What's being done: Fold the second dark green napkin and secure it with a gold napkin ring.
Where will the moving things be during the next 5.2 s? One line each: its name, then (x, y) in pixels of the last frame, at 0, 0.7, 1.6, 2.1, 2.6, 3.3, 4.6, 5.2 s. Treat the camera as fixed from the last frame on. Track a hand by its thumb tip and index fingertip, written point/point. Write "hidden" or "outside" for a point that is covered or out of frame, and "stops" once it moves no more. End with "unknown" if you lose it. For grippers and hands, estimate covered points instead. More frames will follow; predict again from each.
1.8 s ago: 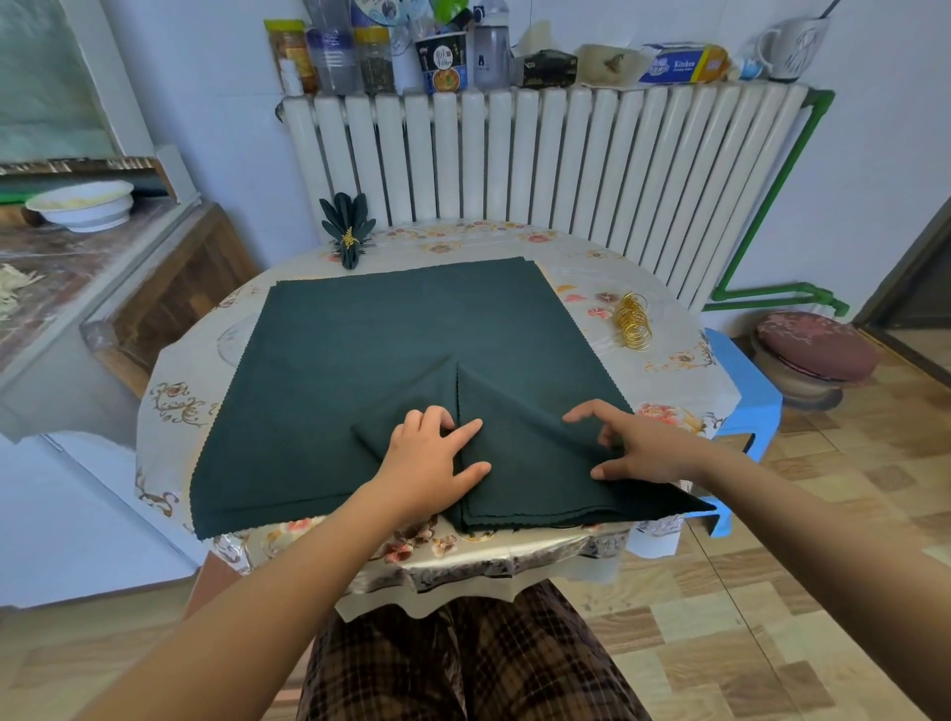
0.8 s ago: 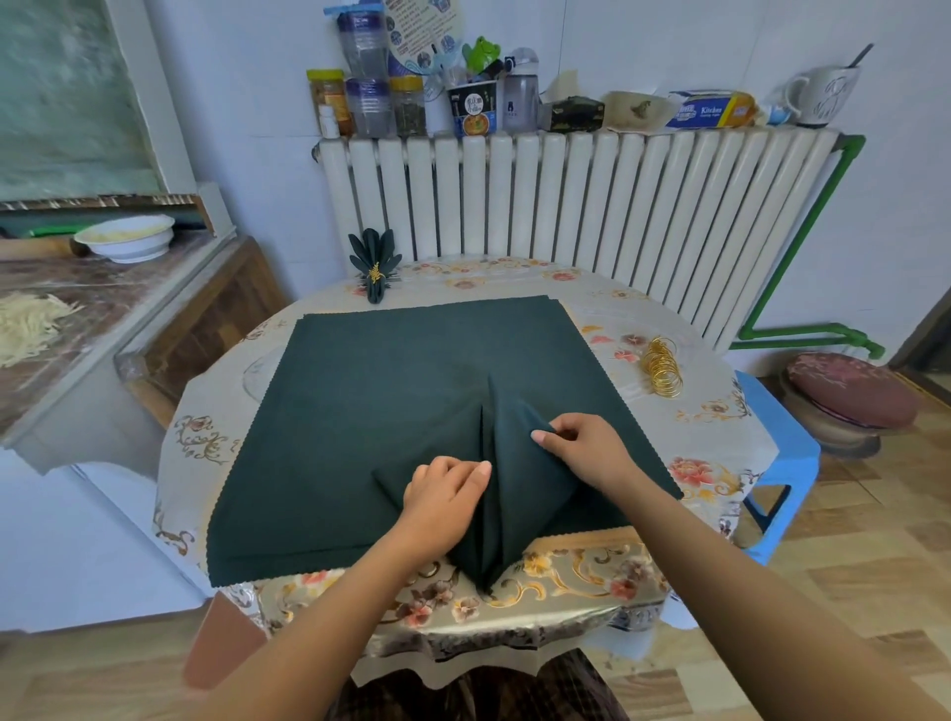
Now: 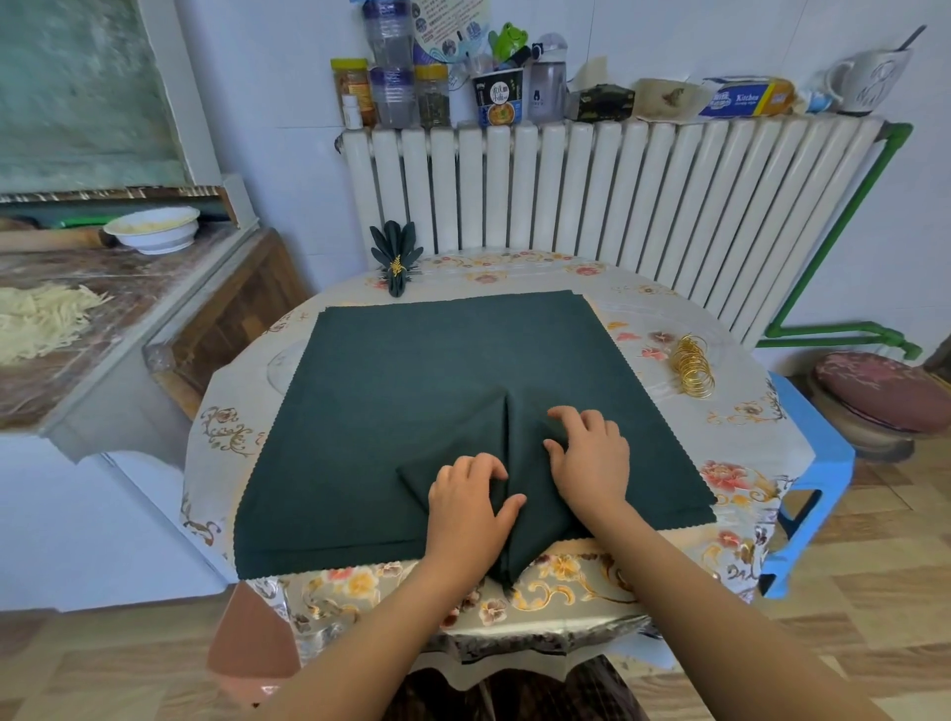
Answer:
dark green napkin: (513, 483) (511, 487) (507, 474) (457, 488) (458, 516) (459, 514) (462, 494) (473, 503)
left hand: (522, 486)/(506, 472) (524, 491)/(522, 465) (519, 403)/(515, 396) (395, 420)/(387, 428) (447, 495)/(453, 481) (445, 514)/(460, 512) (423, 496)/(418, 486) (524, 476)/(546, 460)
right hand: (553, 437)/(553, 414) (523, 425)/(520, 403) (483, 521)/(477, 504) (513, 521)/(498, 525) (499, 514)/(493, 505) (547, 535)/(528, 524) (532, 509)/(542, 519) (528, 502)/(521, 505)

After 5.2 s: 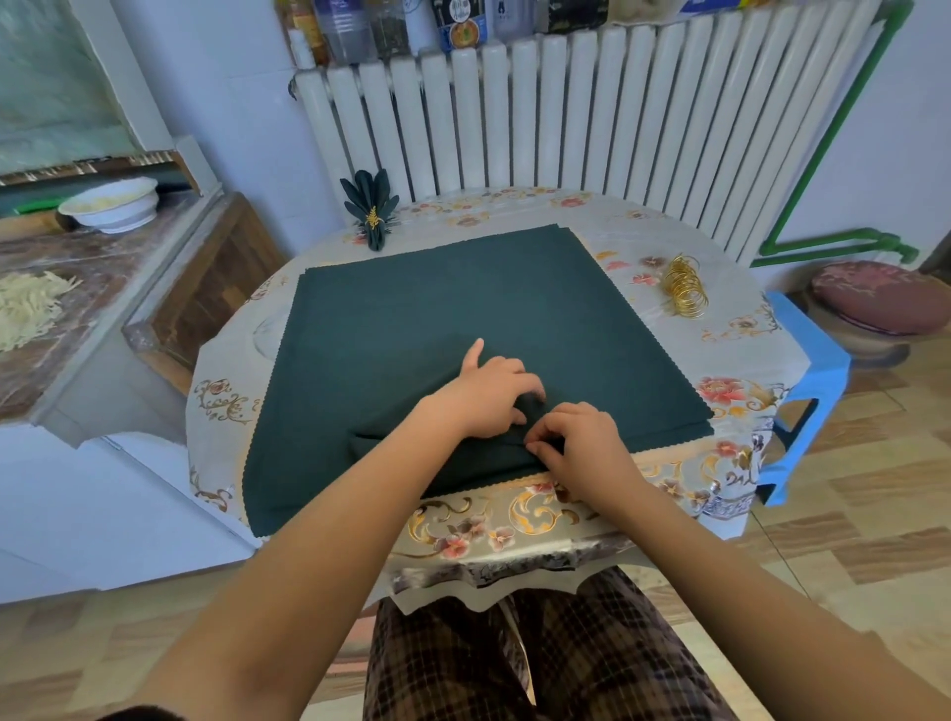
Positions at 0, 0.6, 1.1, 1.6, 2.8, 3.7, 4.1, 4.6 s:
dark green napkin: (475, 443) (490, 444) (489, 440) (479, 449) (467, 456) (462, 367) (470, 429) (455, 451)
left hand: (523, 411)/(543, 394) (495, 418)/(501, 408) (484, 439)/(475, 444) (487, 461)/(467, 444) (475, 456)/(475, 406) (441, 370)/(438, 346) (443, 438)/(445, 409) (438, 459)/(410, 445)
right hand: (529, 436)/(523, 439) (531, 434)/(528, 432) (532, 452)/(532, 454) (530, 445)/(541, 446) (504, 450)/(513, 422) (501, 358)/(516, 367) (499, 417)/(497, 409) (504, 439)/(497, 422)

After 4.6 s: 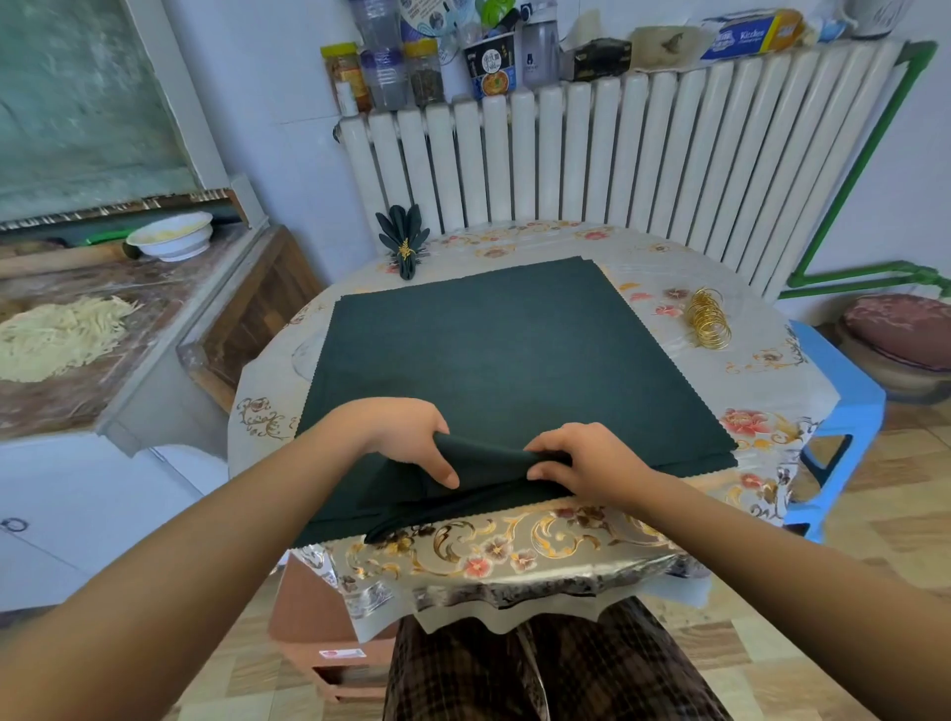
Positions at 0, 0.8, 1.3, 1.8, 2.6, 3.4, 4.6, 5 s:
dark green napkin: (478, 473) (463, 482) (470, 484) (484, 483) (489, 453) (524, 402) (592, 317) (582, 329)
left hand: (462, 480)/(436, 465) (433, 456)/(393, 443) (431, 475)/(436, 418) (460, 488)/(482, 453) (489, 457)/(482, 432) (527, 402)/(531, 389) (593, 305)/(588, 307) (585, 321)/(585, 314)
right hand: (525, 463)/(519, 447) (522, 455)/(518, 440) (521, 458)/(527, 456) (524, 457)/(520, 449) (515, 456)/(513, 447) (564, 409)/(559, 397) (702, 332)/(734, 324) (694, 343)/(709, 321)

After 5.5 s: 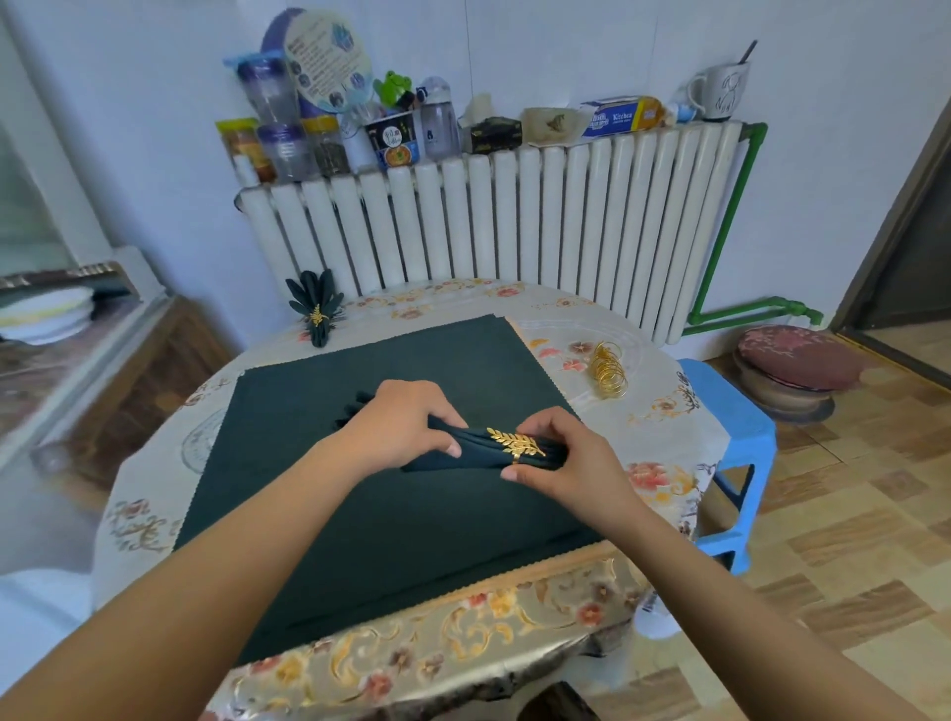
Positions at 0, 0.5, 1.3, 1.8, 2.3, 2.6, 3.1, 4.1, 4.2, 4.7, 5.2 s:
dark green napkin: (464, 446) (399, 468) (430, 491) (433, 486) (430, 487) (424, 480) (420, 462) (370, 316) (369, 315) (352, 296) (353, 291)
gold leaf napkin ring: (514, 444) (445, 475) (440, 510) (442, 507) (430, 509) (430, 510) (425, 484) (376, 328) (377, 326) (355, 305) (357, 302)
left hand: (462, 445)/(470, 425) (418, 471)/(441, 405) (417, 472)/(407, 485) (400, 469)/(400, 479) (413, 460)/(393, 481) (397, 483)/(391, 493) (405, 465)/(406, 482) (370, 322)/(372, 333) (372, 322)/(374, 331) (348, 306)/(354, 308) (353, 302)/(351, 305)
right hand: (503, 474)/(521, 439) (427, 508)/(443, 462) (441, 476)/(456, 472) (445, 458)/(452, 478) (449, 459)/(453, 483) (459, 462)/(459, 487) (441, 446)/(444, 480) (377, 315)/(377, 327) (377, 313)/(377, 321) (360, 304)/(364, 305) (374, 306)/(375, 303)

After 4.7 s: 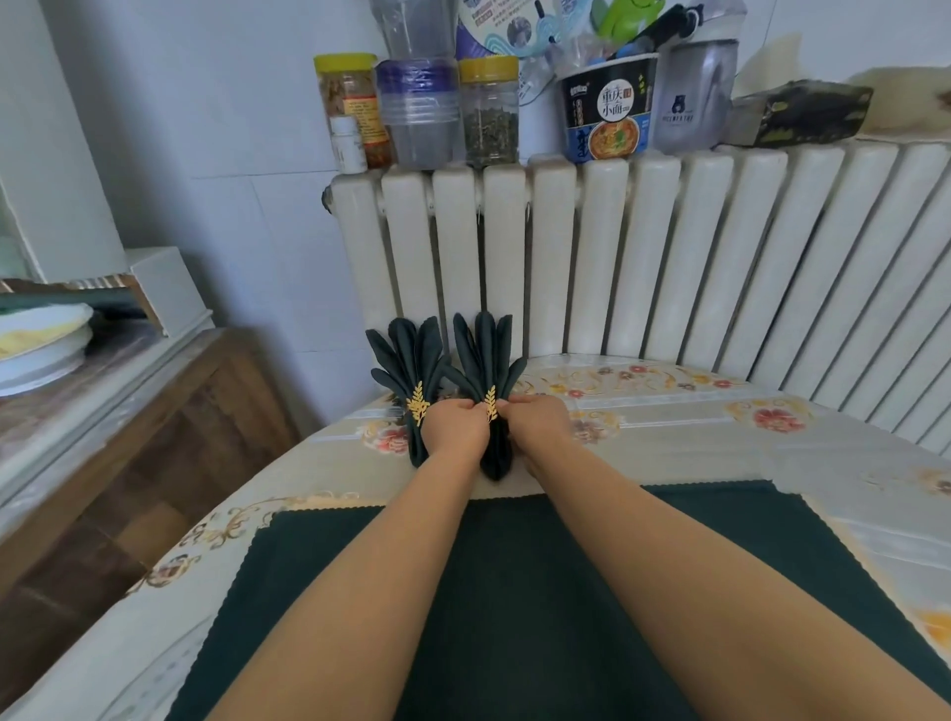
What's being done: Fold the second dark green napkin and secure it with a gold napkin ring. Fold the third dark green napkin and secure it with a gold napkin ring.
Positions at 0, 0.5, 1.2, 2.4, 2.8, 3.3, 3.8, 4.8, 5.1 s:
dark green napkin: (528, 639) (528, 639) outside outside outside outside outside outside outside
left hand: (479, 404)/(487, 406) (492, 405)/(484, 403) (559, 637)/(564, 584) unknown
right hand: (499, 401)/(503, 398) (527, 417)/(525, 403) (588, 604)/(555, 557) unknown

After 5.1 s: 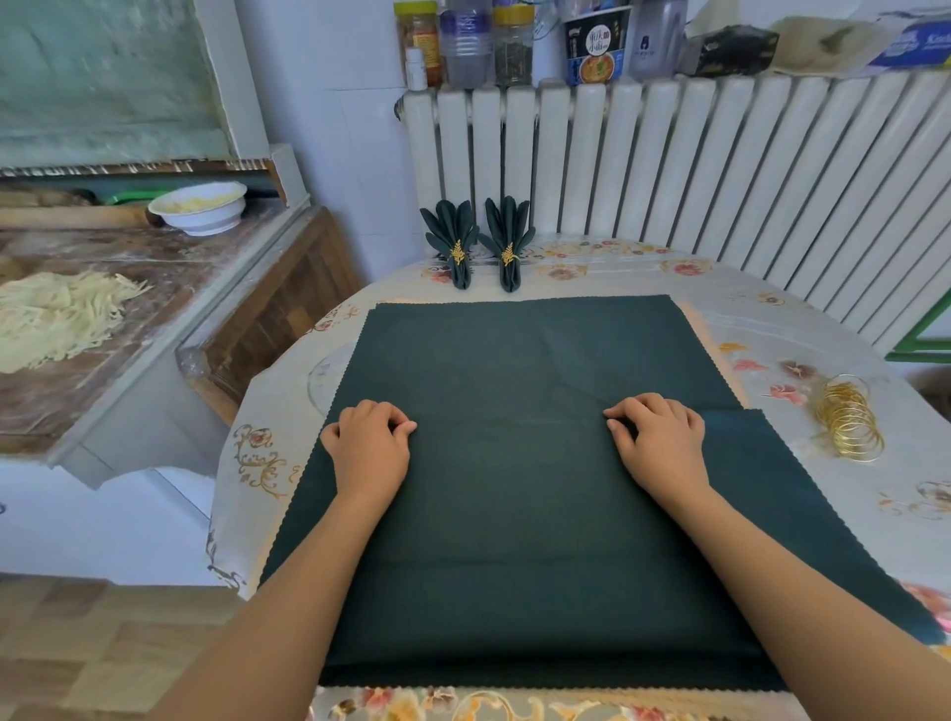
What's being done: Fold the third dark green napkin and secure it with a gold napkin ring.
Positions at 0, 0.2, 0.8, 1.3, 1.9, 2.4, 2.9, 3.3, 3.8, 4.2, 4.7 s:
dark green napkin: (553, 531) (554, 528) (554, 525) (582, 526) (619, 550) (618, 545) (617, 545) (620, 546) (624, 546) stops
left hand: (403, 414)/(405, 423) (404, 408)/(403, 417) (425, 409)/(406, 417) (415, 463)/(424, 441) (460, 542)/(476, 516) (468, 560)/(468, 501) (455, 558)/(445, 499) (456, 564)/(444, 504) (458, 558)/(446, 497) (462, 564)/(447, 500) (468, 562)/(455, 497)
right hand: (614, 417)/(607, 416) (615, 412)/(610, 415) (546, 441)/(539, 430) (515, 473)/(502, 450) (542, 583)/(548, 561) (531, 566)/(530, 534) (543, 542)/(569, 486) (541, 571)/(557, 624) (556, 590)/(566, 624) (556, 610)/(581, 639) (561, 611)/(584, 634)

